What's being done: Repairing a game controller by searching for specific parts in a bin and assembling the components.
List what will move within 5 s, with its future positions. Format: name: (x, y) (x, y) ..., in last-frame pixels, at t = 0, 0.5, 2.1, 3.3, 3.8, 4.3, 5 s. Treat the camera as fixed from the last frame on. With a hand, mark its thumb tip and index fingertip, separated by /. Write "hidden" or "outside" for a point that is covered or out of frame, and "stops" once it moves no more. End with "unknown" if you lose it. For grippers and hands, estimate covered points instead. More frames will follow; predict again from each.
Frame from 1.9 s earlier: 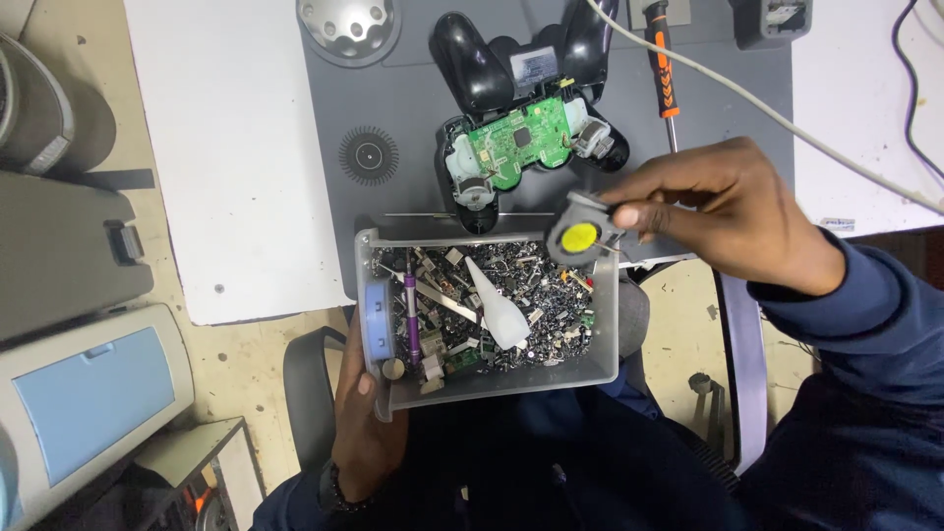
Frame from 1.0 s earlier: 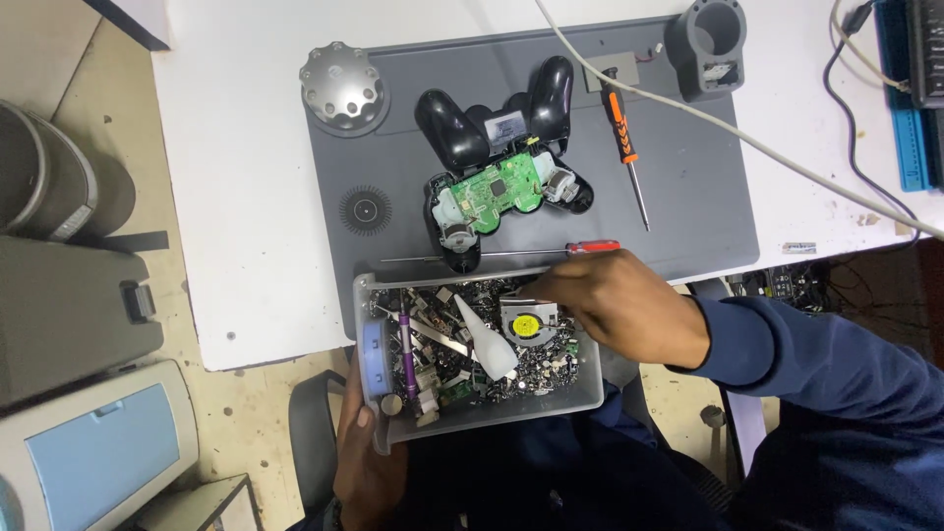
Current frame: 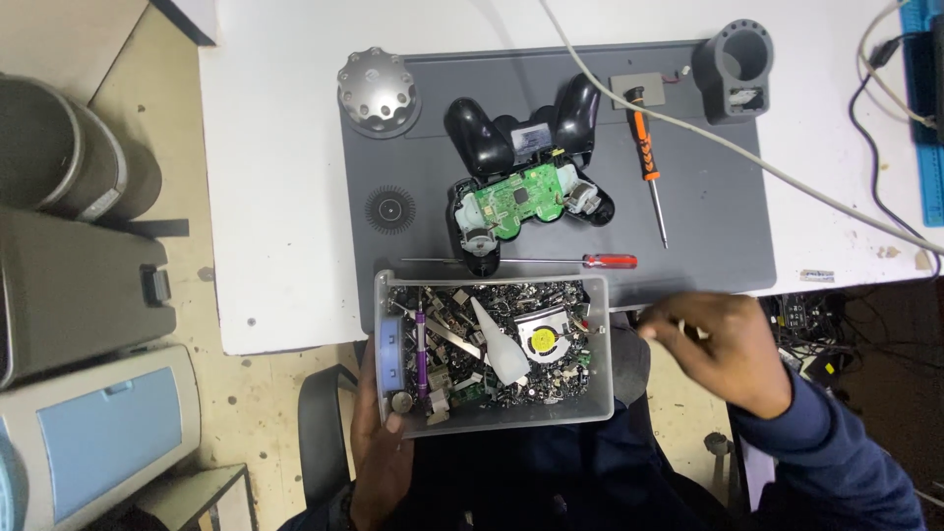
clear plastic parts bin: (494, 353) (493, 351) (446, 368) hidden hidden hidden (362, 306)
small fan housing with yellow center: (544, 338) (541, 341) (498, 348) hidden hidden hidden (456, 277)
round black fan rotor: (389, 209) (389, 209) (484, 333) hidden hidden hidden (436, 259)
left hand: (392, 409)/(377, 338) (402, 408)/(379, 337) (324, 439)/(329, 379) unknown
right hand: (637, 332)/(644, 331) (593, 397)/(612, 405) (541, 373)/(517, 307) (608, 444)/(590, 418) (601, 471)/(581, 458) (650, 467)/(625, 474) (648, 281)/(591, 265)

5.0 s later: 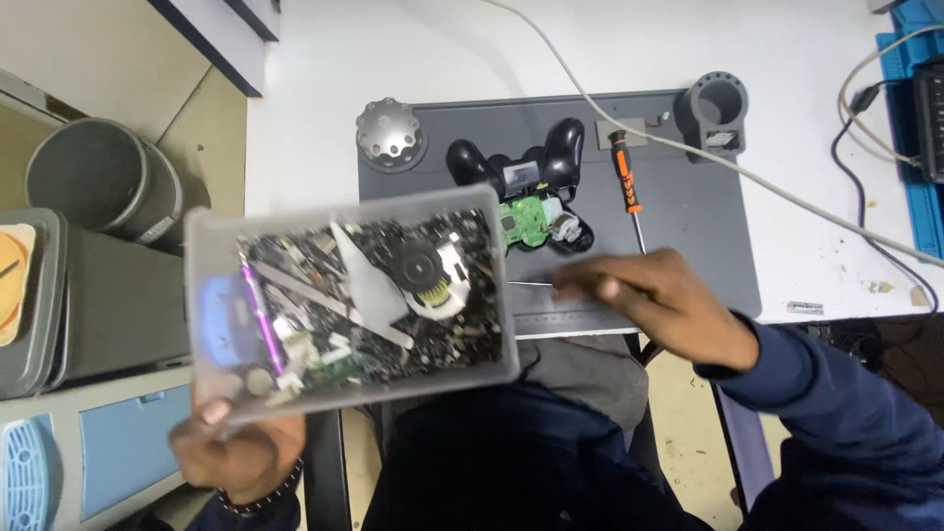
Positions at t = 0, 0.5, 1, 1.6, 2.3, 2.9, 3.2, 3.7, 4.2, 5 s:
clear plastic parts bin: (354, 305) (382, 105) (365, 18) (365, 2) (347, 1) (351, 17) (343, 13) (349, 18) stops
small fan housing with yellow center: (435, 285) (448, 110) (425, 22) (423, 9) (405, 6) (404, 21) (398, 17) (399, 14) stops
round black fan rotor: (419, 268) (431, 96) (416, 16) outside outside (396, 7) (390, 3) outside stops
game controller body with green circuit board: (534, 223) (534, 223) (534, 223) (534, 223) (534, 223) (534, 223) (534, 223) (534, 223) (534, 223) (510, 229)
left hand: (226, 405)/(242, 371) (258, 173)/(281, 142) (270, 46)/(293, 52) (275, 26)/(298, 36) (258, 35)/(272, 65) (257, 41)/(261, 35) (334, 61)/(244, 16) (345, 68)/(243, 29) (338, 63)/(259, 30) (271, 76)/(260, 37)
right hand: (594, 288)/(552, 276) (494, 132)/(472, 72) (468, 48)/(449, 49) (469, 39)/(477, 39) (436, 33)/(451, 38) (444, 77)/(445, 26) (487, 102)/(479, 79) (621, 244)/(612, 201) (573, 254)/(573, 224) (573, 260)/(580, 227)

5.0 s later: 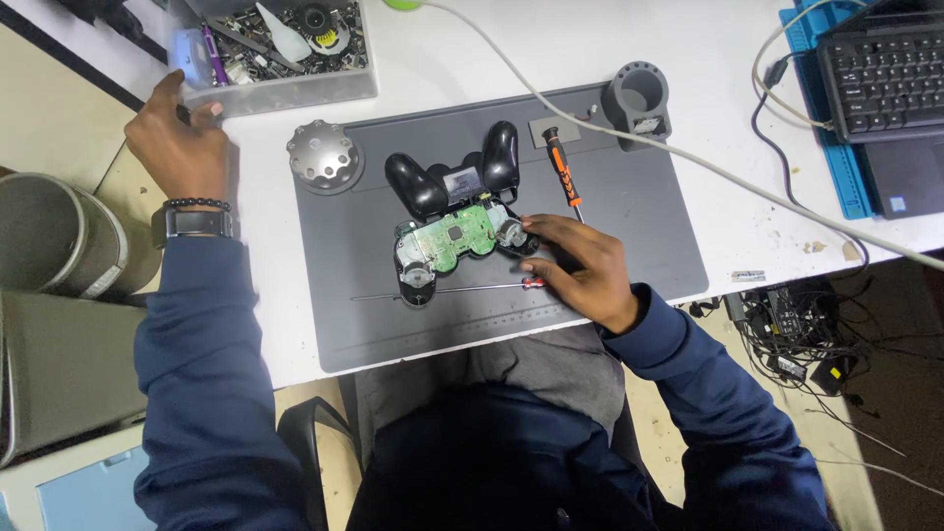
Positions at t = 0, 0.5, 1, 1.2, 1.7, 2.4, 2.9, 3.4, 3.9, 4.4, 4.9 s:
game controller body with green circuit board: (459, 239) (463, 243) (470, 267) (476, 265) (472, 260) (483, 271) (508, 238) (513, 227) (515, 229) (500, 250) (477, 256)
long red-handled screwdriver: (472, 289) (472, 289) (472, 289) (472, 289) (472, 289) (470, 308) (477, 305) (484, 303) stops
left hand: (202, 112)/(185, 74) (211, 81)/(192, 51) (449, 228)/(445, 188) (456, 254)/(456, 215) (453, 252)/(468, 225) (463, 255)/(479, 231) (444, 242)/(464, 175) (459, 268)/(465, 172) (466, 274)/(469, 174) (460, 250)/(463, 182) (456, 253)/(459, 231)
right hand: (522, 263)/(526, 230) (526, 261)/(536, 233) (523, 250)/(534, 242) (524, 246)/(536, 238) (524, 250)/(530, 234) (512, 281)/(519, 222) (535, 257)/(559, 213) (546, 251)/(575, 218) (545, 255)/(578, 219) (536, 280)/(565, 241) (516, 279)/(527, 250)

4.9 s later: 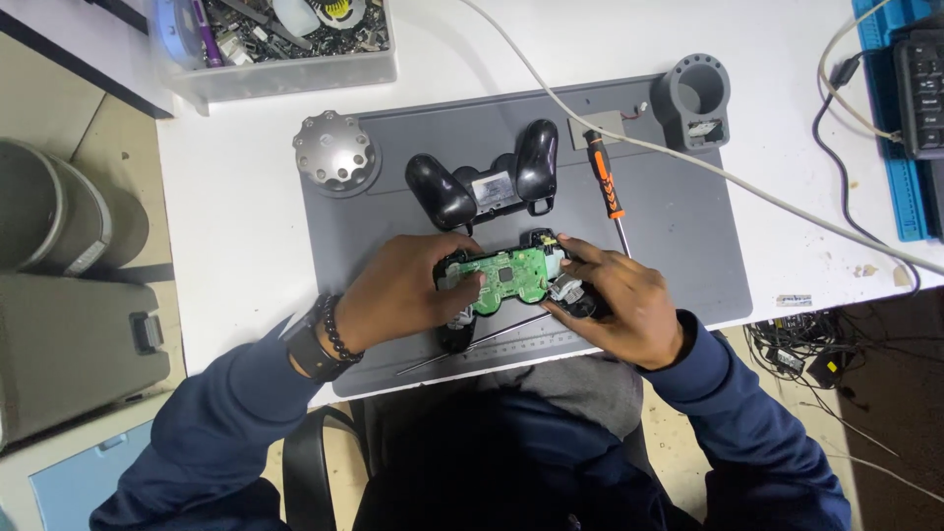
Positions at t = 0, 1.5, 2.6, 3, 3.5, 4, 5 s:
black controller back shell: (488, 184) (486, 169) (530, 255) (515, 228) (528, 230) (513, 257) (507, 262)
left hand: (484, 275)/(485, 244) (458, 229)/(459, 207) (454, 236)/(462, 214) (452, 247)/(455, 201) (458, 227)/(472, 221) (457, 267)/(477, 230) (472, 294)/(472, 227)
right hand: (550, 304)/(565, 273) (540, 212)/(526, 167) (579, 274)/(568, 222) (589, 244)/(580, 231) (583, 225)/(587, 171) (576, 262)/(556, 234) (557, 301)/(549, 229)

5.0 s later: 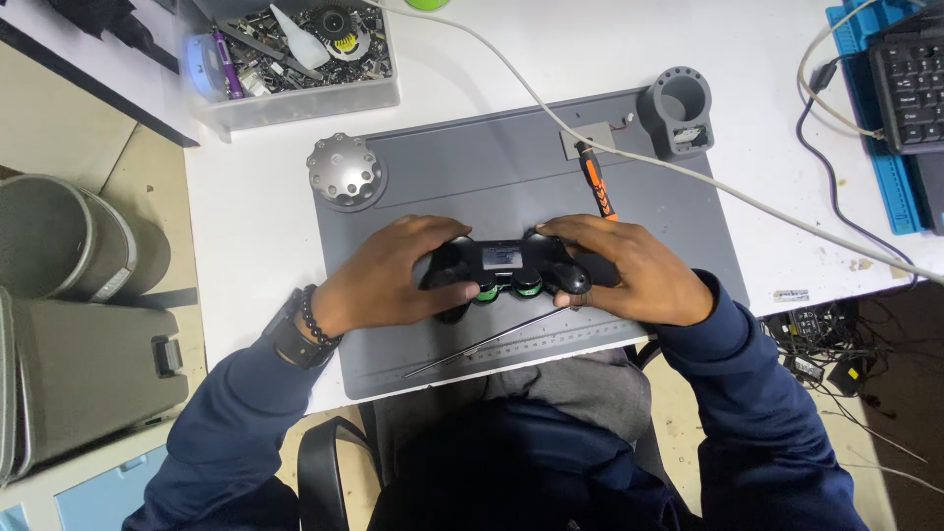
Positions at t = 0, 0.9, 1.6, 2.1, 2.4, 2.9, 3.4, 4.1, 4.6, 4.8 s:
game controller body with green circuit board: (506, 286) (504, 287) (504, 284) (517, 264) (519, 284) (502, 306) (493, 301) (523, 260) (527, 273) (524, 270)
black controller back shell: (503, 261) (502, 261) (504, 266) (514, 244) (518, 266) (504, 285) (497, 289) (519, 288) (527, 300) (526, 297)
left hand: (472, 293)/(471, 233) (460, 326)/(478, 250) (422, 297)/(470, 245) (468, 280)/(475, 235) (473, 269)/(466, 263) (460, 248)/(449, 279) (459, 226)/(447, 272) (442, 252)/(443, 192) (458, 279)/(490, 259) (459, 279)/(483, 258)
right hand: (552, 296)/(542, 230) (550, 303)/(538, 241) (542, 296)/(531, 247) (556, 277)/(564, 231) (571, 265)/(562, 248) (557, 267)/(564, 294) (543, 323)/(523, 285) (584, 251)/(580, 282) (584, 253)/(593, 285) (580, 249)/(590, 281)

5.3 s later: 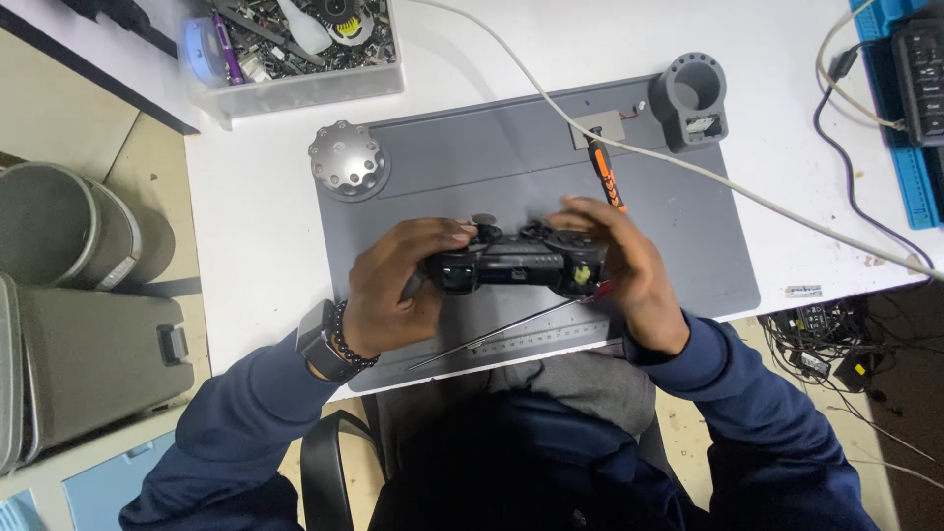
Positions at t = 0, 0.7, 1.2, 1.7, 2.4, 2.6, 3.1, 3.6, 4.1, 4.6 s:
game controller body with green circuit board: (516, 254) (527, 256) (531, 265) (524, 276) (527, 281) (528, 289) (526, 292) (524, 291) (514, 276) (472, 234)
black controller back shell: (516, 277) (527, 280) (531, 289) (523, 300) (527, 308) (527, 314) (525, 313) (523, 311) (511, 298) (466, 259)
left hand: (447, 262)/(467, 235) (462, 266)/(480, 239) (454, 270)/(478, 228) (479, 282)/(488, 260) (473, 294)/(491, 267) (492, 312)/(498, 278) (489, 311)/(497, 270) (479, 313)/(475, 264) (478, 308)/(466, 251) (423, 252)/(380, 164)
right hand: (619, 297)/(558, 215) (578, 267)/(590, 235) (568, 299)/(596, 245) (571, 296)/(584, 272) (547, 299)/(552, 250) (546, 306)/(546, 252) (543, 316)/(546, 260) (540, 330)/(542, 259) (547, 317)/(549, 278) (555, 291)/(544, 251)

